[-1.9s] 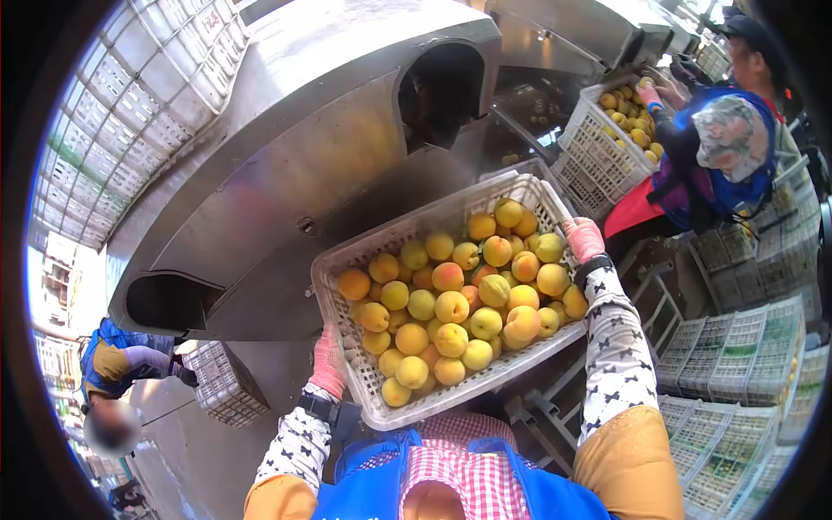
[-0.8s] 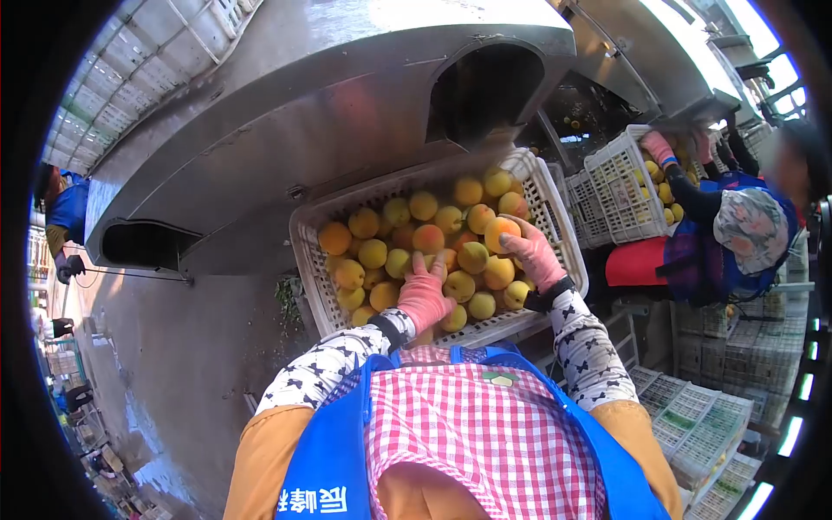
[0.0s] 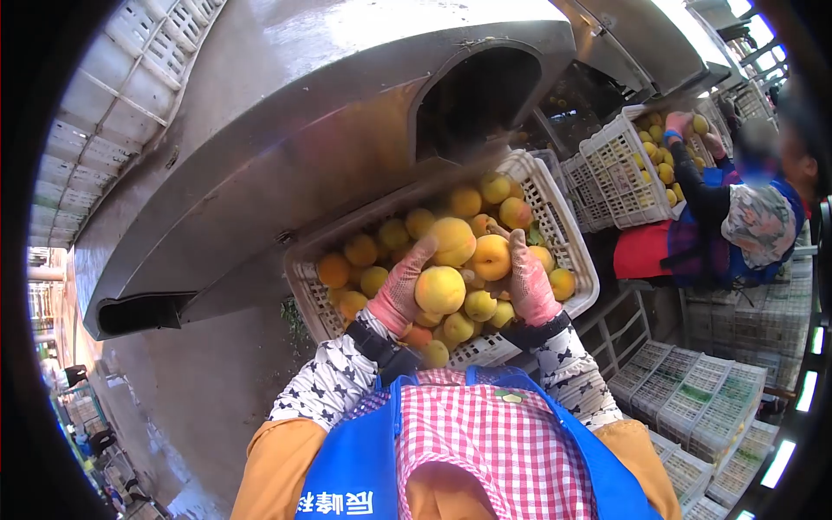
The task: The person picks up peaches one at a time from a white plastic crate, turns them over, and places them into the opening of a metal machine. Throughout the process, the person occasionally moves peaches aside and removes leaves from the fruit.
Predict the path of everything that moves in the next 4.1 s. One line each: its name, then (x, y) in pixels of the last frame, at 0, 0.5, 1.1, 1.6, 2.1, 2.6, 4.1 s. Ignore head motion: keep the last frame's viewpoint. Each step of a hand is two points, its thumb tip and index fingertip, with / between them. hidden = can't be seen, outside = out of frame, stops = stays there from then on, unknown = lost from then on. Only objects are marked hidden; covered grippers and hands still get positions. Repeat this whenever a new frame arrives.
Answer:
orange-yellow peach: (490, 257) (474, 156) (462, 143) hidden hidden hidden hidden
golden peach: (450, 242) (416, 203) (402, 231) (413, 214) (459, 172) (456, 132) hidden
yellow peach: (439, 290) (409, 258) (397, 279) (405, 265) (418, 237) (425, 232) hidden
left hand: (433, 239)/(457, 236) (378, 198)/(424, 202) (376, 223)/(409, 231) (384, 196)/(426, 204) (423, 176)/(453, 177) (419, 199)/(437, 191) (423, 280)/(431, 246)
right hand: (513, 233)/(485, 237) (476, 152)/(481, 124) (445, 138)/(468, 106) (433, 230)/(434, 162) (456, 207)/(467, 142) (443, 150)/(481, 102) (479, 238)/(495, 212)

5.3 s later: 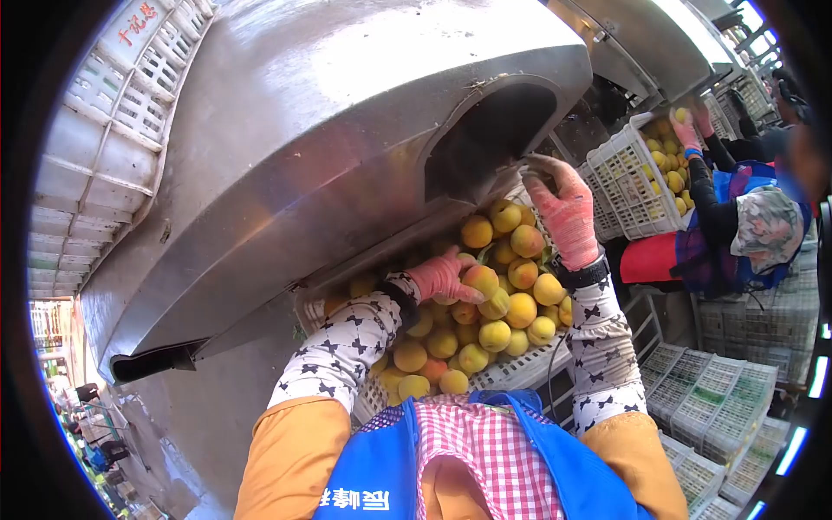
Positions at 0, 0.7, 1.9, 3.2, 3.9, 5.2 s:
greenish-yellow peach: hidden (491, 270) (469, 167) hidden hidden hidden
large yellow peach: (478, 282) (426, 258) (400, 264) (411, 233) (471, 180) hidden
pale yellow leafy peach: hidden (435, 305) (416, 313) (432, 285) (450, 275) (456, 119)
golden peach: hidden hidden (440, 279) (474, 198) hidden hidden
left hand: (478, 305)/(478, 269) (397, 274)/(446, 252) (369, 269)/(426, 257) (373, 244)/(431, 224) (424, 216)/(467, 233) (446, 293)/(437, 272)
right hand: (525, 185)/(532, 156) (496, 299)/(489, 238) (446, 177)/(482, 140) (465, 218)/(488, 165) (462, 194)/(491, 153) (472, 151)/(492, 115)

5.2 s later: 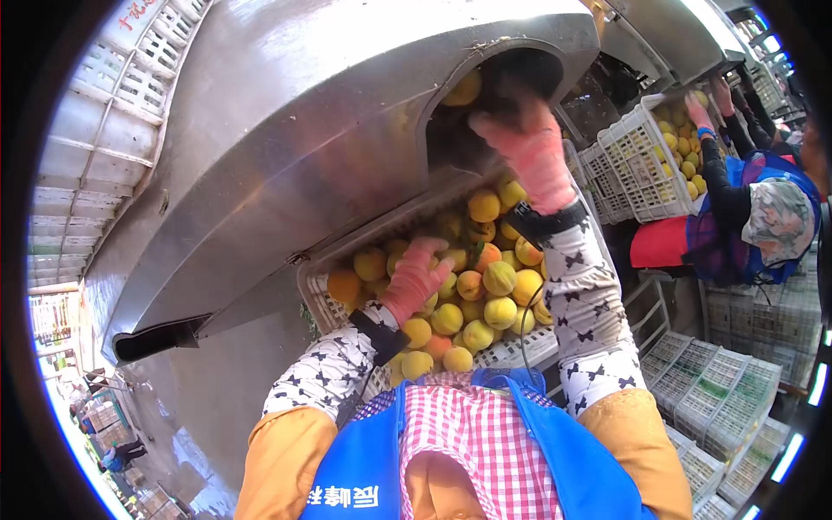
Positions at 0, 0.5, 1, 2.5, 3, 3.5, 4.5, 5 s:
greenish-yellow peach: hidden (495, 261) (494, 222) hidden hidden hidden hidden hidden
yellow peach: hidden hidden (458, 272) (473, 225) (466, 149) (464, 93) hidden hidden
yellow peach: hidden hidden hidden hidden hidden hidden (468, 151) (462, 133)
left hand: (452, 267)/(443, 246) (443, 281)/(438, 249) (469, 230)/(496, 225) (457, 214)/(478, 187) (423, 245)/(425, 232) (424, 314)/(429, 270) (406, 326)/(427, 289) (407, 323)/(430, 288)
right hand: (476, 119)/(498, 85) (492, 256)/(493, 252) (498, 240)/(501, 196) (480, 249)/(491, 170) (453, 163)/(492, 114) (456, 115)/(485, 78) (455, 169)/(492, 111) (439, 145)/(481, 115)

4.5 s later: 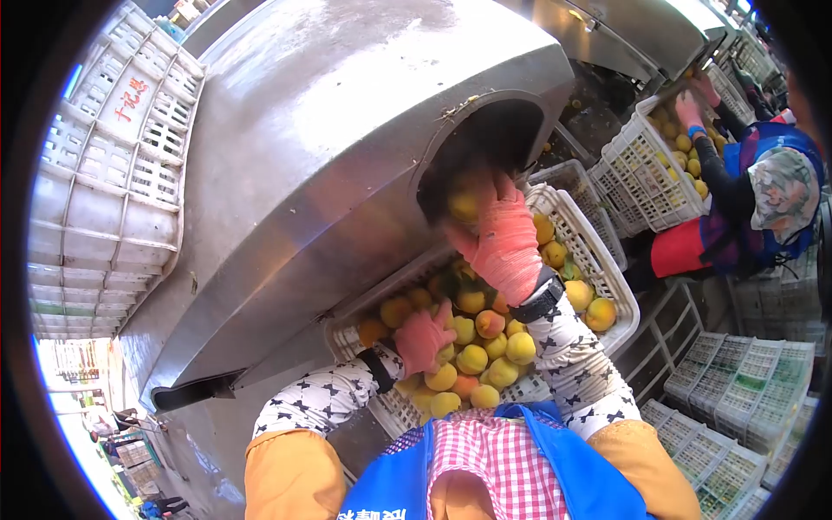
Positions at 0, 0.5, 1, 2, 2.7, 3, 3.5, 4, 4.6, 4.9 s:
yellow peach: (465, 204) (457, 187) hidden hidden hidden hidden hidden hidden hidden hidden
golden peach: hidden hidden (532, 230) (468, 199) hidden hidden hidden hidden hidden hidden
creased greenish-yellow peach: hidden hidden (418, 296) (403, 295) (396, 286) (410, 289) (420, 281) (413, 295) (444, 277) (467, 285)
pale yellow peach: hidden hidden (422, 343) (423, 334) (419, 331) (426, 337) (436, 329) (428, 335) (444, 332) (447, 328)
orange-yellow peach: hidden hidden (442, 306) (436, 296) (437, 289) (464, 283) (474, 283) (467, 184) hidden hidden
left hand: (432, 370)/(449, 333) (432, 366)/(451, 331) (399, 299)/(435, 296) (371, 302)/(423, 285) (355, 293)/(426, 275) (357, 294)/(427, 274) (370, 282)/(440, 264) (374, 298)/(435, 282) (400, 262)/(454, 253) (432, 250)/(487, 259)
right hand: (456, 222)/(482, 161) (438, 201)/(473, 165) (525, 241)/(527, 218) (451, 217)/(485, 160) (460, 228)/(486, 167) (462, 318)/(463, 248) (478, 317)/(481, 250) (450, 201)/(472, 163) (452, 312)/(452, 242) (475, 326)/(458, 240)

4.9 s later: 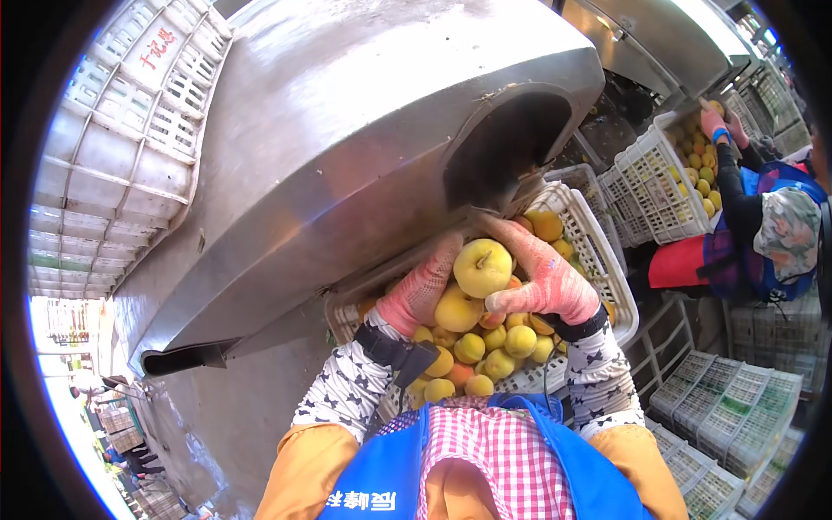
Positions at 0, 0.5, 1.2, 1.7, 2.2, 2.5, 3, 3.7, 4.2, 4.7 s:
creased greenish-yellow peach: (482, 268) (496, 215) hidden hidden hidden hidden hidden hidden hidden hidden
pale yellow peach: (458, 309) (483, 283) (463, 303) (473, 265) (484, 177) hidden hidden hidden hidden hidden
golden peach with leaf: hidden hidden hidden hidden hidden hidden (540, 220) (546, 262) (514, 268) (503, 211)
yellow blushed peach: hidden hidden hidden hidden hidden hidden hidden (476, 291) (453, 271) (458, 257)
greenish blushed peach: hidden hidden hidden hidden hidden hidden hidden (458, 324) (450, 318) (456, 305)
left hand: (452, 229)/(502, 246) (475, 224)/(488, 223) (456, 274)/(464, 261) (460, 266)/(468, 236) (462, 271)/(462, 253) (475, 332)/(467, 298) (477, 330)/(468, 302) (469, 298)/(481, 285) (429, 289)/(475, 262) (432, 275)/(474, 254)
right hand: (488, 309)/(477, 223) (486, 241)/(506, 180) (459, 162)/(484, 122) (471, 296)/(483, 232) (467, 190)/(491, 156) (460, 160)/(480, 129) (549, 241)/(543, 210) (562, 288)/(543, 236) (517, 296)/(528, 236) (500, 234)/(513, 166)

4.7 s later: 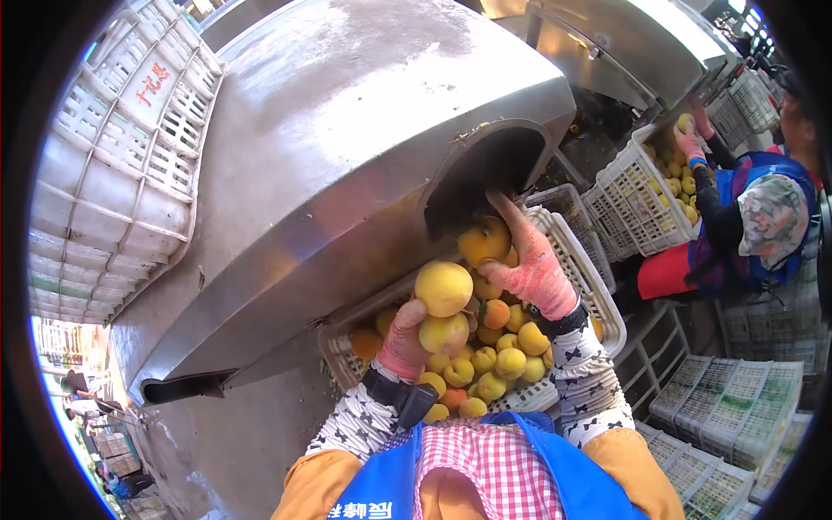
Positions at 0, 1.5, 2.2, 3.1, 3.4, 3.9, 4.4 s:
yellow blushed peach: (443, 287) (468, 272) (480, 250) hidden hidden hidden hidden
greenish blushed peach: (443, 333) (456, 321) (461, 303) (455, 273) (470, 269) hidden hidden
left hand: (419, 306)/(458, 283) (476, 301)/(462, 251) (450, 248)/(469, 242) (469, 278)/(455, 246) (472, 279)/(459, 244) (422, 351)/(421, 318) (402, 353)/(411, 341)
right hand: (482, 264)/(491, 198) (473, 289)/(473, 242) (472, 275)/(488, 210) (473, 307)/(468, 253) (481, 288)/(490, 231) (488, 224)/(500, 196) (500, 327)/(498, 289)

